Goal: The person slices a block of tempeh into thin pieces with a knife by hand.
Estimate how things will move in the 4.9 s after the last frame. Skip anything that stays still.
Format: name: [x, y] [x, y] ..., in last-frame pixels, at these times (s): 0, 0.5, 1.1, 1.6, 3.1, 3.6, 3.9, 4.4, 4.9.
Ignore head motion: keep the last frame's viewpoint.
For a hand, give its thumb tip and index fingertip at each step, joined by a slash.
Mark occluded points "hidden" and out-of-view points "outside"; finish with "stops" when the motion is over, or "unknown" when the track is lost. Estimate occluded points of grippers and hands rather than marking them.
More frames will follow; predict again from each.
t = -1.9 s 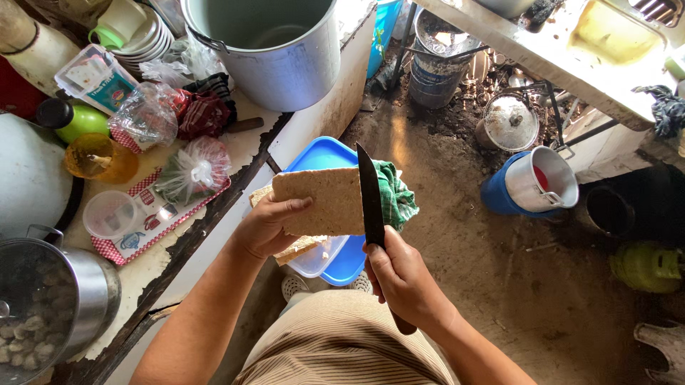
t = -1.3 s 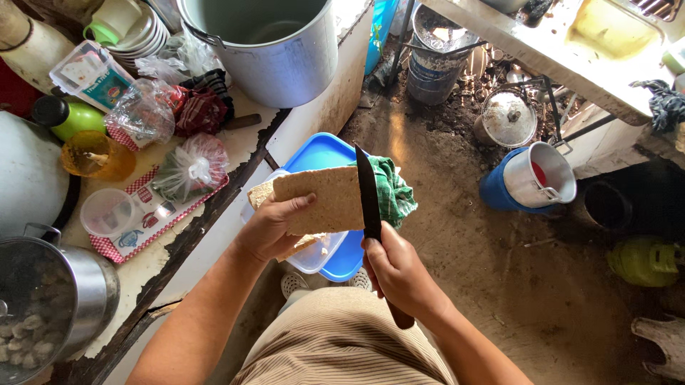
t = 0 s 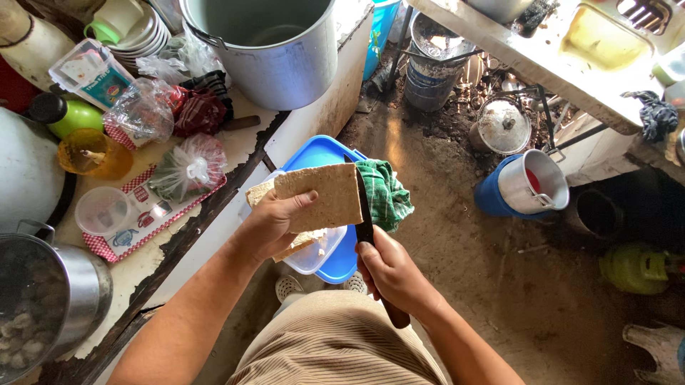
flat rectangular tempeh slab: [319, 197] [324, 195] [325, 194] [330, 192] [343, 188] [348, 183] [351, 178] [333, 173] [346, 175]
left hand: [313, 192]/[322, 177] [317, 193]/[336, 178] [319, 190]/[331, 181] [323, 190]/[336, 185] [337, 189]/[349, 182] [341, 184]/[353, 178] [346, 178]/[363, 182] [322, 165]/[341, 165] [337, 171]/[352, 171]
right hand: [362, 244]/[357, 253] [368, 237]/[364, 247] [364, 236]/[361, 247] [360, 230]/[359, 243] [351, 235]/[348, 244] [348, 235]/[346, 246] [352, 233]/[350, 241] [361, 243]/[362, 254] [358, 234]/[355, 244]

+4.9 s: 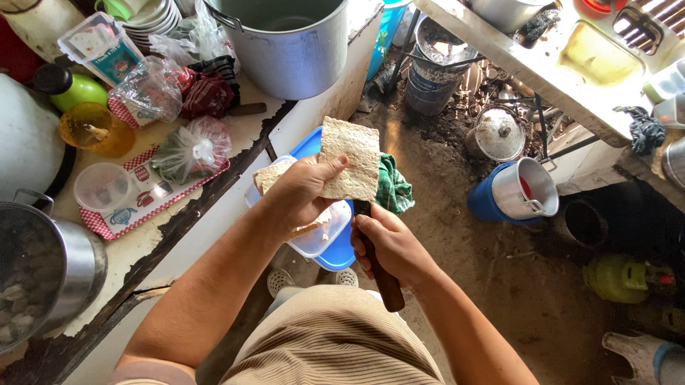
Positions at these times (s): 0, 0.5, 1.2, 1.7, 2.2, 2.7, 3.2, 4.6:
flat rectangular tempeh slab: [349, 159] [355, 162] [357, 163] [361, 160] [357, 152] [362, 159] [371, 158] [304, 202]
left hand: [340, 154]/[355, 156] [345, 156]/[358, 155] [349, 156]/[368, 160] [347, 150]/[366, 153] [344, 146]/[361, 146] [337, 136]/[359, 141] [348, 147]/[362, 148] [267, 188]/[246, 168]

